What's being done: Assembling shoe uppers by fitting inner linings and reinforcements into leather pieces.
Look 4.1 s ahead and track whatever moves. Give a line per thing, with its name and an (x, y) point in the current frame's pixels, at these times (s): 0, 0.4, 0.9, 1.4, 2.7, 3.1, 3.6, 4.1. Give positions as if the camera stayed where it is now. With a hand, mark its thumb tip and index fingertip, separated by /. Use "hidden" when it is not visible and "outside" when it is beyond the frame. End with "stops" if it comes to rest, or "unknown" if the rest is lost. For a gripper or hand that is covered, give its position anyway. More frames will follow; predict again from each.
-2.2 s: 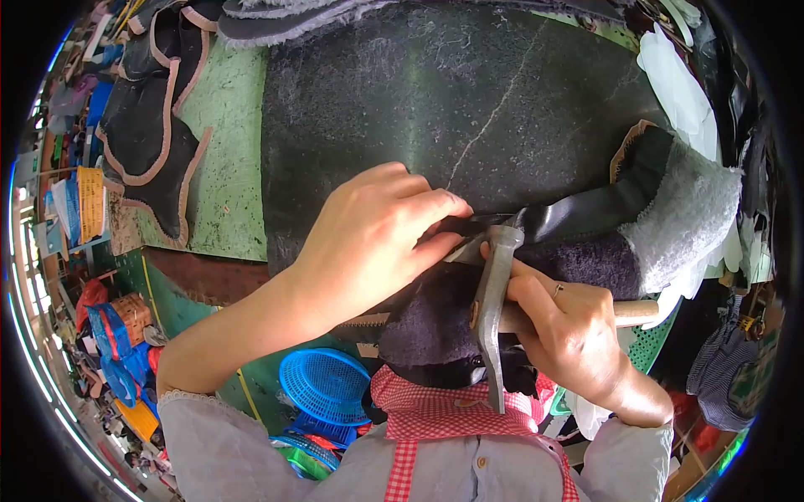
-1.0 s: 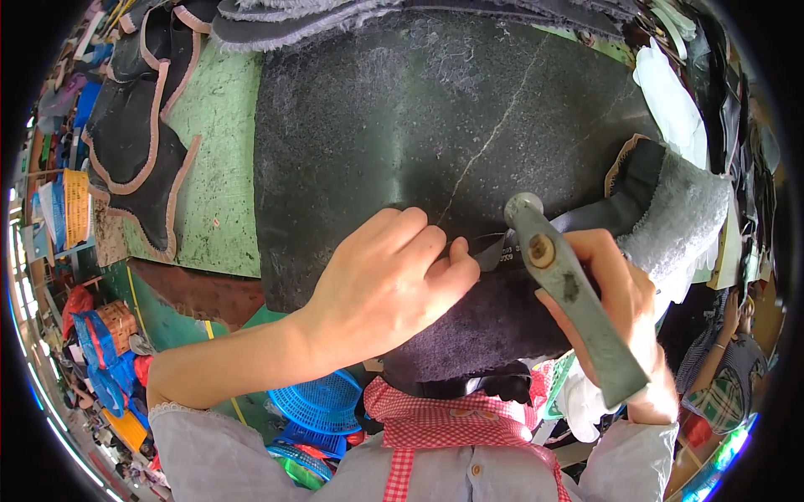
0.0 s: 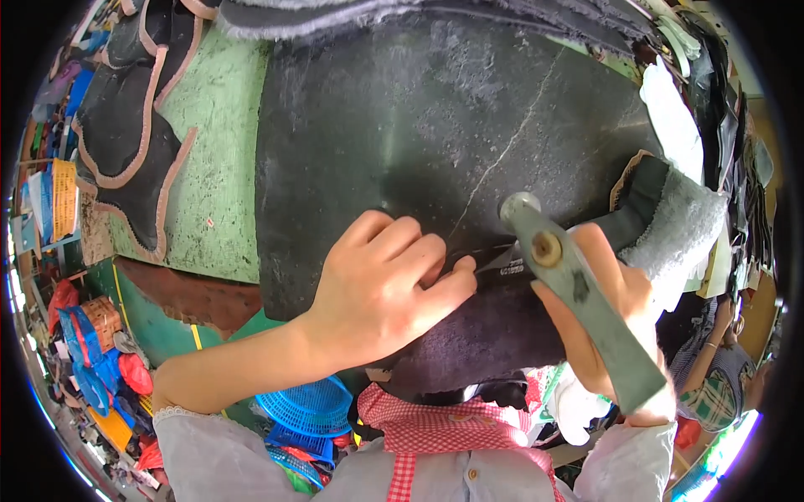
hammer with wooden handle: (575, 291) (552, 276) (739, 240) (730, 187) (713, 176) stops
fur-lined black leather boot upper: (509, 311) (495, 311) (537, 267) (533, 252) (570, 307) (573, 314) (567, 307) (553, 319)
left hand: (437, 285)/(461, 269) (438, 281)/(444, 277) (453, 298)/(435, 250) (468, 275)/(450, 238) (679, 326)/(686, 311) (676, 342)/(695, 339) (643, 329)/(654, 311) (619, 340)/(617, 281)
right hand: (520, 292)/(531, 274) (522, 290)/(530, 270) (710, 216)/(708, 197) (706, 145)/(712, 132) (684, 331)/(682, 308) (676, 337)/(689, 318) (684, 329)/(689, 312) (688, 316)/(693, 303)

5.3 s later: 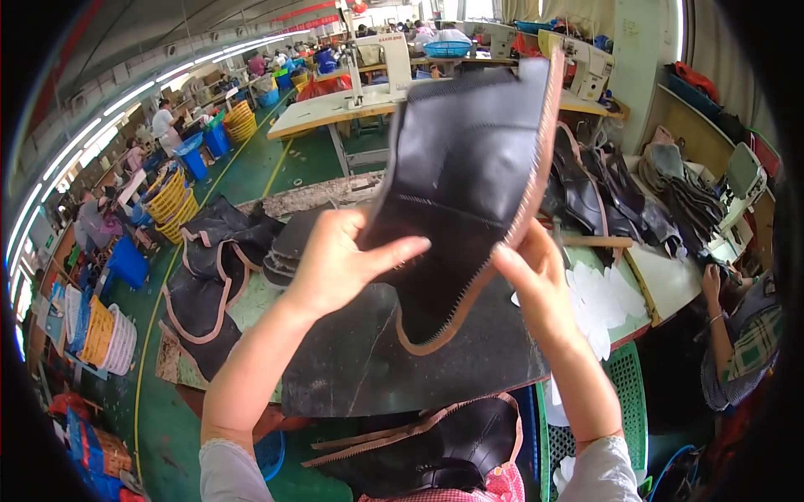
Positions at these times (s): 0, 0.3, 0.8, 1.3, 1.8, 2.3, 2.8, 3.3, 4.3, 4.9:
fur-lined black leather boot upper: (462, 201) (329, 283) (329, 353) (370, 367) (374, 365) (373, 375) (376, 358) (377, 366) (397, 345) (380, 307)
left hand: (416, 248)/(413, 235) (335, 245)/(329, 232) (234, 337)/(244, 319) (369, 406)/(360, 346) (375, 412)/(386, 378) (363, 360)/(354, 296) (372, 407)/(391, 375) (359, 406)/(392, 403) (341, 334)/(338, 349) (349, 316)/(308, 189)
right hand: (498, 239)/(496, 212) (408, 299)/(405, 283) (440, 301)/(439, 293) (452, 331)/(451, 307) (443, 357)/(444, 341) (449, 382)/(437, 369) (436, 342)/(441, 329) (437, 361)/(441, 341) (463, 282)/(453, 289) (428, 316)/(424, 280)

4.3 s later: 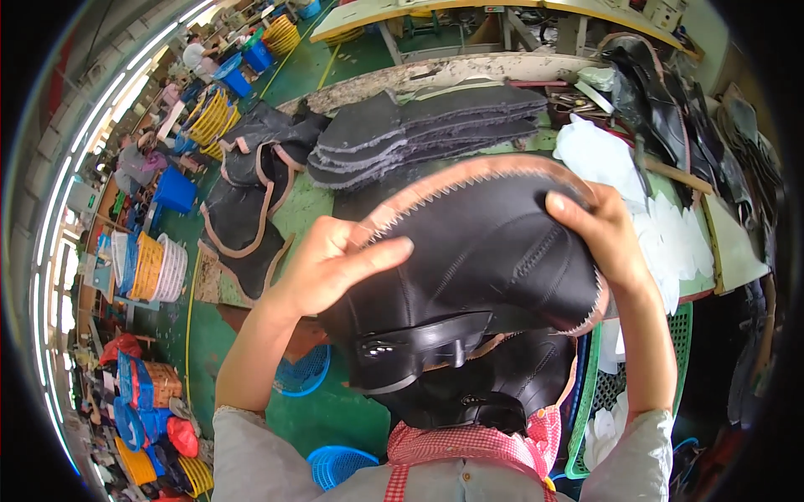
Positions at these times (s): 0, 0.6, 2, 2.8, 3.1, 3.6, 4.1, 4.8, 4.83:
fur-lined black leather boot upper: (465, 264) (444, 216) (510, 126) (423, 194) (396, 181) (428, 216) (444, 264) (482, 401) (480, 402)
left hand: (398, 249)/(393, 267) (410, 228)/(349, 55) (359, 62)/(424, 76) (402, 180)/(415, 205) (412, 207)/(417, 208) (419, 189)/(425, 217) (398, 267)/(390, 250) (443, 385)/(438, 363) (442, 384)/(438, 361)
right hand: (556, 195)/(540, 201) (515, 235)/(511, 185) (577, 77)/(555, 75) (420, 299)/(454, 271) (351, 340)/(412, 264) (401, 341)/(427, 329) (520, 219)/(534, 163) (546, 368)/(542, 347) (551, 371)/(547, 352)

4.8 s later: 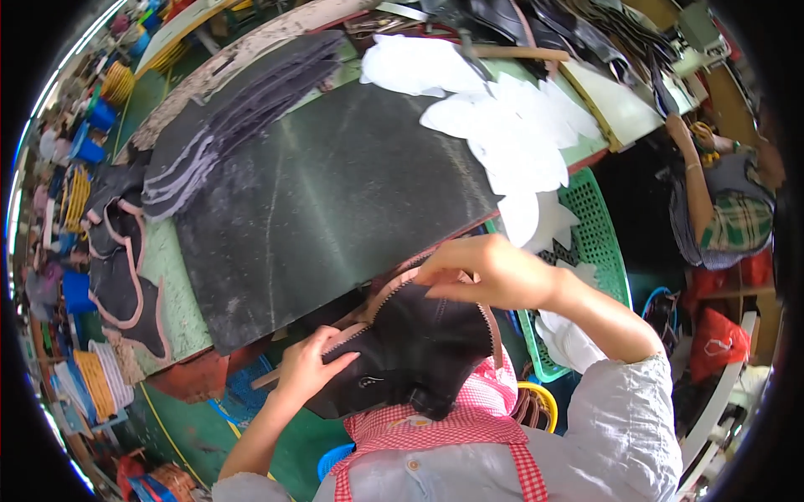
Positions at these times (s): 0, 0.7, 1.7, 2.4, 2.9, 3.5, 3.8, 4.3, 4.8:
black leather boot upper with tan trim: (116, 279) (116, 279) (116, 279) (119, 278) (76, 252) (314, 220) (289, 251) (289, 251) (303, 202)
white notched heel reinforcement: hidden hidden hidden (461, 116) (479, 65) (449, 99) (286, 201) (276, 251) (251, 241)
left hand: (354, 354)/(338, 334) (512, 208)/(523, 176) (528, 160)/(508, 109) (155, 291)/(129, 292) (105, 240)/(103, 218) (316, 290)/(306, 245) (181, 238)/(238, 242) (253, 257)/(257, 274) (272, 249)/(251, 214)
right hand: (441, 298)/(426, 280) (560, 166)/(550, 158) (684, 103)/(678, 89) (485, 108)/(481, 115) (514, 89)/(501, 80) (471, 92)/(458, 92) (348, 174)/(355, 180) (306, 226)/(330, 231) (279, 248)/(265, 225)

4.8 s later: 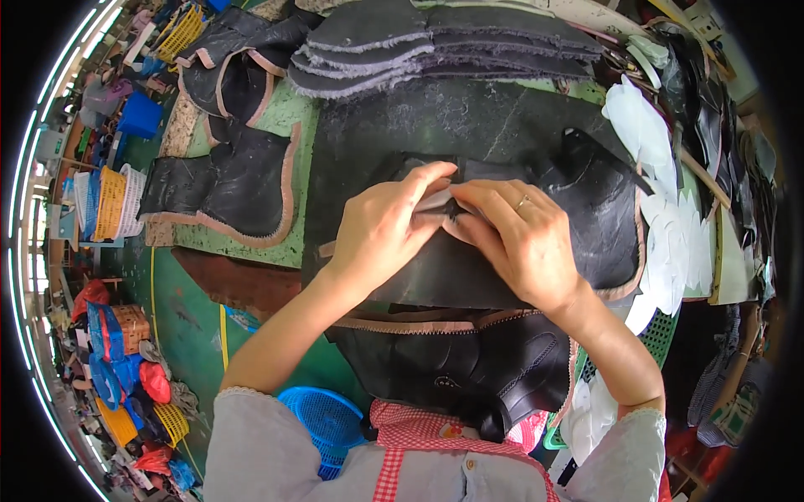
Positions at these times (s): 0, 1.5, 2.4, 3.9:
black leather boot upper with tan trim: (528, 201) (497, 185) stops
white notched heel reinforcement: (436, 197) (405, 144) stops
white toe reinforcement: hidden (628, 111) (627, 127) (543, 275)
left hand: (440, 213)/(449, 165) (634, 199)/(651, 168) (610, 182)/(633, 148) (498, 262)/(477, 256)
right hand: (462, 223)/(470, 193) (633, 133)/(630, 140) (630, 143)/(623, 146) (568, 254)/(571, 235)

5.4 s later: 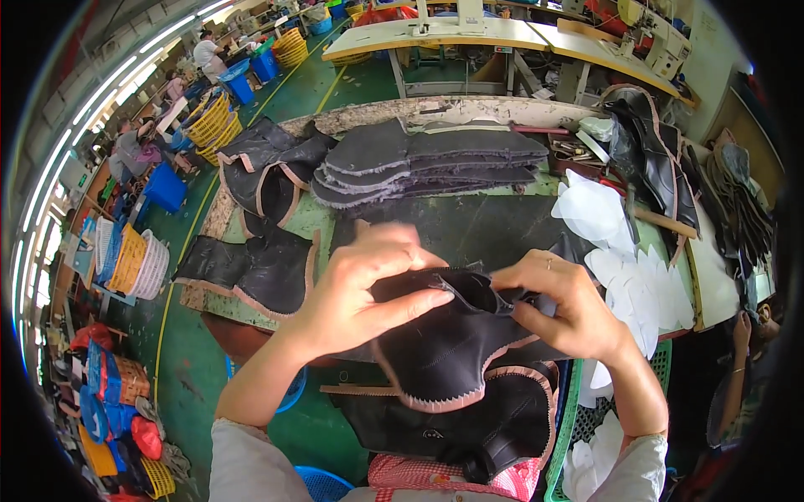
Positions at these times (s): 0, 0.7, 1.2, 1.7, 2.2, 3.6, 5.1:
black leather boot upper with tan trim: (446, 333) (450, 352) (453, 366) (440, 354) (452, 346) (482, 366) (480, 380)
dark grey fur lining piece: (421, 144) (421, 144) (421, 144) (421, 144) (421, 144) (421, 144) (398, 279)
left hand: (439, 304)/(437, 278) (432, 242)/(410, 267) (385, 228)/(388, 272) (433, 255)/(419, 271) (429, 182)/(422, 211) (444, 340)/(438, 329) (357, 224)/(334, 228)
right hand: (515, 311)/(492, 278) (436, 306)/(463, 292) (411, 301)/(435, 282) (419, 302)/(435, 286) (430, 295)/(446, 292) (464, 325)/(484, 292) (442, 351)/(445, 336)

